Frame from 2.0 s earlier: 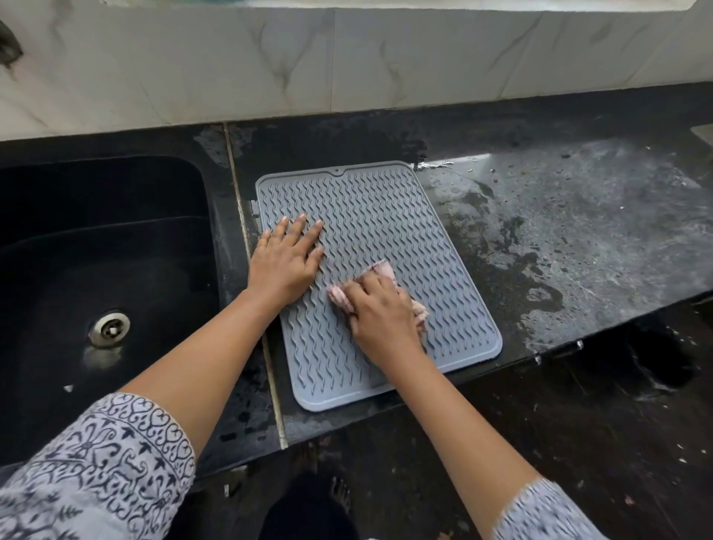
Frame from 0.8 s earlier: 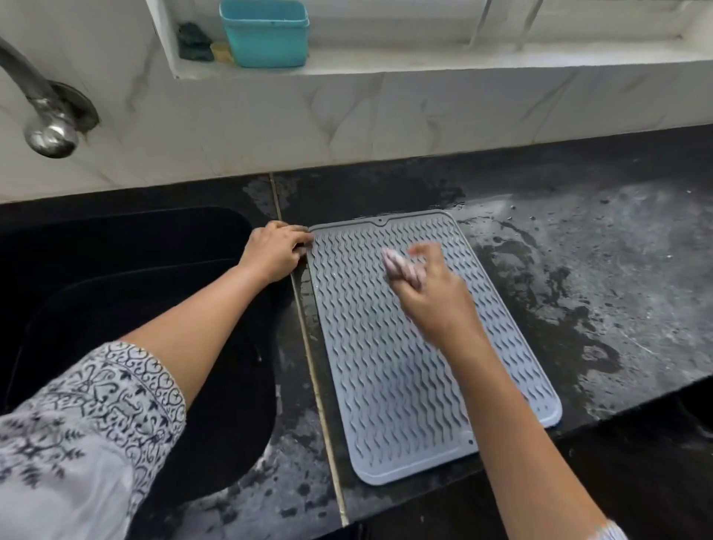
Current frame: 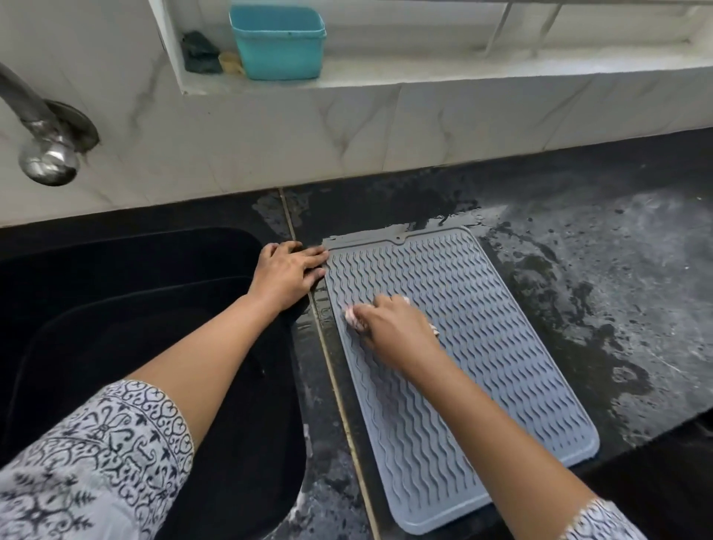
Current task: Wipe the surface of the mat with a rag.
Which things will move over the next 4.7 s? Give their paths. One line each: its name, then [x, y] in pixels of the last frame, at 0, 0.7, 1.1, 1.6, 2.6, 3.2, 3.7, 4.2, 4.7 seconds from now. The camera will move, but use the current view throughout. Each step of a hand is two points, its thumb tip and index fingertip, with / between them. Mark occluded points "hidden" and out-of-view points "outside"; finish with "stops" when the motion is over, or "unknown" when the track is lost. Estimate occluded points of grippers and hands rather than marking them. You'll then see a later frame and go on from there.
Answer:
pink checked rag: [384, 316] [374, 299] [365, 269] [395, 352] [392, 343] [438, 460] [409, 400] [415, 422] [505, 529]
left hand: [324, 267]/[327, 250] [320, 269]/[325, 248] [317, 272]/[323, 248] [321, 272]/[325, 248] [338, 289]/[327, 249] [338, 290]/[327, 249] [351, 340]/[341, 298] stops
right hand: [366, 320]/[359, 308] [351, 311]/[344, 288] [339, 274]/[337, 256] [382, 371]/[360, 343] [357, 361]/[354, 330] [412, 489]/[391, 463] [394, 426]/[377, 397] [392, 450]/[381, 415] outside/[451, 518]

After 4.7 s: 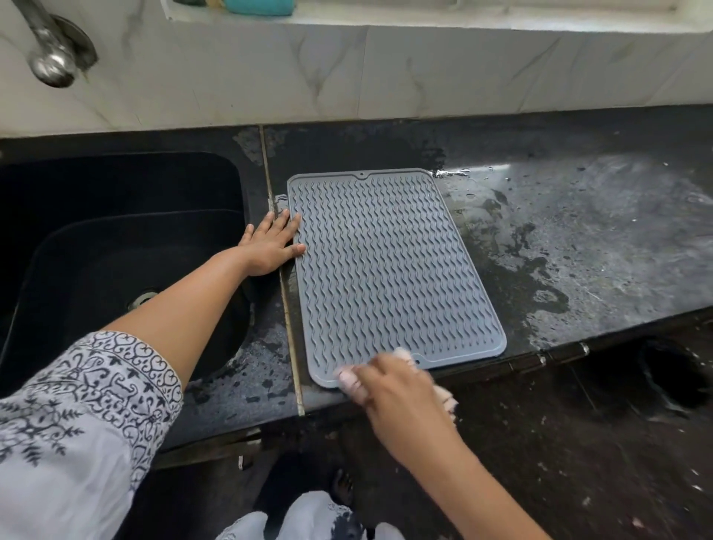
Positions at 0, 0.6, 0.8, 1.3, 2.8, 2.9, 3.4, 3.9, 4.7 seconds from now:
pink checked rag: [398, 379] [380, 384] [496, 369] [517, 351] [439, 183] [391, 172] [365, 264] [346, 255] [441, 234]
left hand: [301, 245]/[296, 214] [303, 247]/[297, 215] [302, 246]/[298, 215] [302, 247]/[297, 215] [303, 239]/[291, 174] [303, 240]/[292, 175] [299, 227]/[293, 181] stops
right hand: [371, 388]/[356, 370] [370, 411]/[346, 387] [468, 380]/[463, 346] [503, 375]/[490, 341] [424, 162]/[419, 160] [376, 159]/[367, 152] [357, 270]/[331, 249] [326, 269]/[313, 246] [426, 231]/[414, 216]

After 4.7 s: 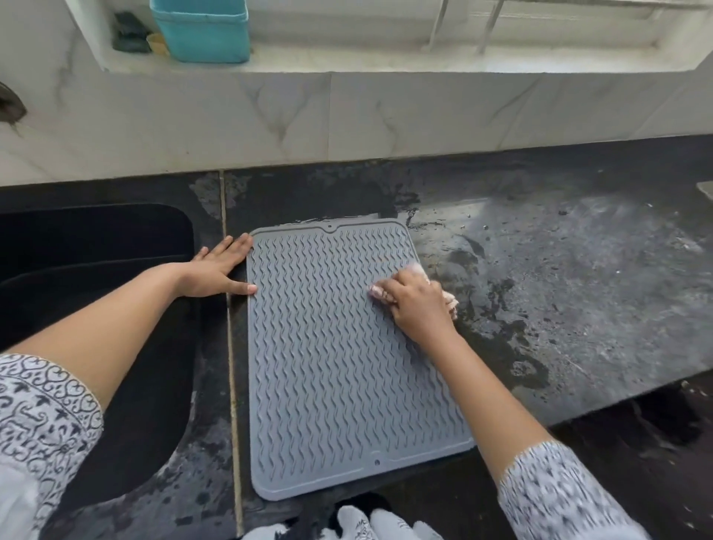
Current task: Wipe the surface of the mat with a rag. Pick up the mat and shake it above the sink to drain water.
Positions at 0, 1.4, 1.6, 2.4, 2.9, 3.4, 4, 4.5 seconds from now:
gray ribbed silicone mat: [348, 345] [347, 339] [344, 340] [306, 319] outside outside outside [179, 220]
pink checked rag: [414, 289] [466, 290] stops
left hand: [256, 292]/[251, 240] [256, 236]/[243, 215] [250, 244]/[239, 226] [142, 180]/[141, 176] unknown
right hand: [394, 298]/[381, 279] [418, 226]/[414, 216] [398, 225]/[402, 214] [339, 123]/[338, 126] outside outside outside outside

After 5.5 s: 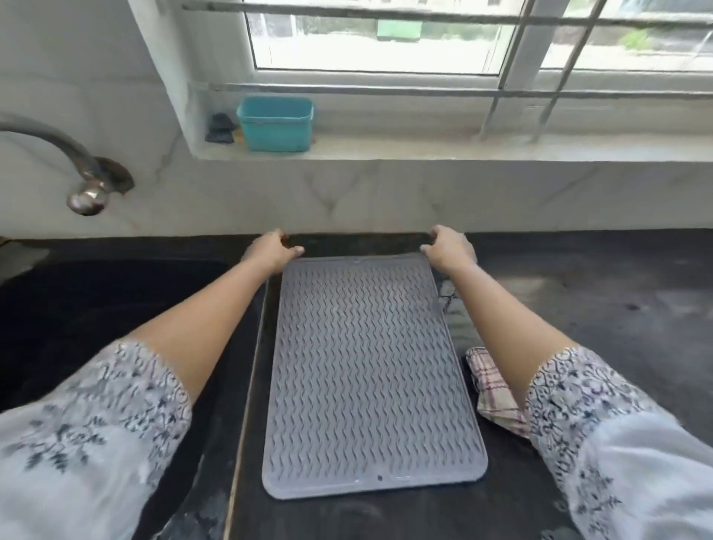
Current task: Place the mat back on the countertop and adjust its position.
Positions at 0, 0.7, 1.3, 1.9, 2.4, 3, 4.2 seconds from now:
gray ribbed silicone mat: [368, 362] [366, 360] [366, 396] [368, 418] [367, 412] stops
left hand: [303, 248]/[287, 238] [289, 457]/[274, 469] [262, 520]/[258, 529] outside [278, 447]/[267, 439] [344, 328]/[314, 291] outside/[314, 459]
right hand: [422, 243]/[429, 234] [469, 444]/[489, 443] [479, 505]/[490, 535] outside [451, 459]/[474, 467] [374, 325]/[395, 291] [405, 539]/[431, 464]

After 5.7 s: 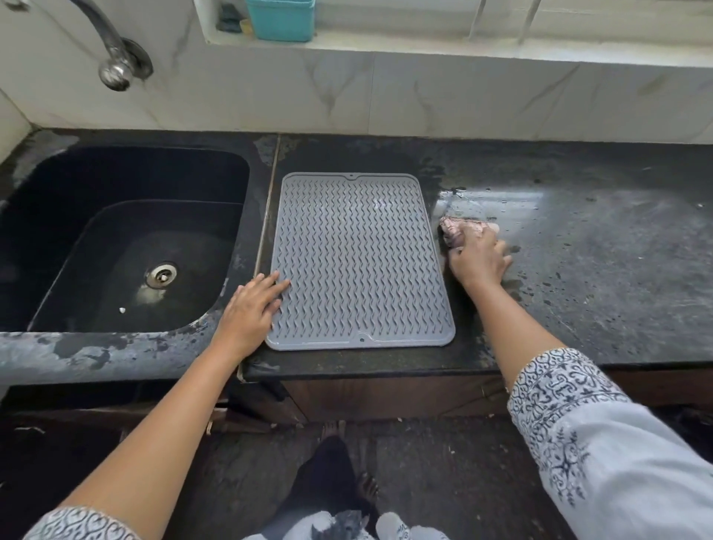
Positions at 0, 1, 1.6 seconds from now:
pink checked rag: [466, 233] [441, 336] [471, 236]
left hand: [276, 298]/[286, 276] [276, 298]/[284, 275] [304, 274]/[302, 250]
right hand: [457, 252]/[466, 227] [476, 367]/[448, 344] [440, 243]/[461, 229]

